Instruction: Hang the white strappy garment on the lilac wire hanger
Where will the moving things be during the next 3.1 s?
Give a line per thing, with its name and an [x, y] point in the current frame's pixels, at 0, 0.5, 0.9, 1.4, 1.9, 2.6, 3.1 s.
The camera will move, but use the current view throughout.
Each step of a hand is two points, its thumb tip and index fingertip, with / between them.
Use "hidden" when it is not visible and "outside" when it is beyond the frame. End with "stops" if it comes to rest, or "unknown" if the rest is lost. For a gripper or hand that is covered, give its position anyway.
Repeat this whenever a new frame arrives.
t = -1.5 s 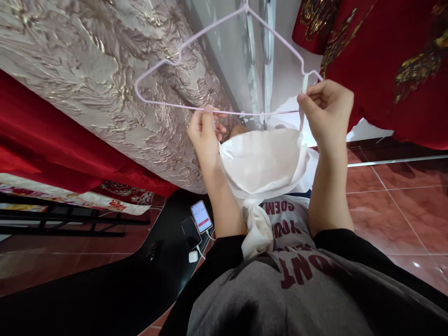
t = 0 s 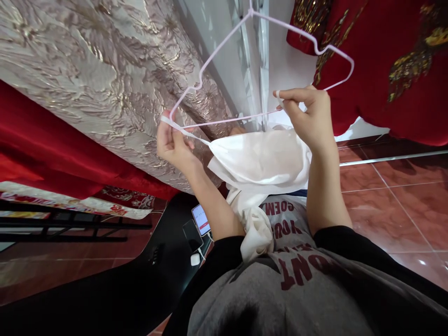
left hand: [178, 124]/[169, 112] [179, 112]/[168, 100] [181, 82]/[193, 96] [176, 111]/[193, 125] [169, 111]/[190, 125] [182, 113]/[203, 120] [205, 118]/[218, 126]
right hand: [283, 96]/[272, 98] [280, 102]/[271, 103] [278, 105]/[270, 108] [293, 90]/[285, 87] [333, 72]/[336, 64] [268, 123]/[263, 115] [268, 121]/[263, 114]

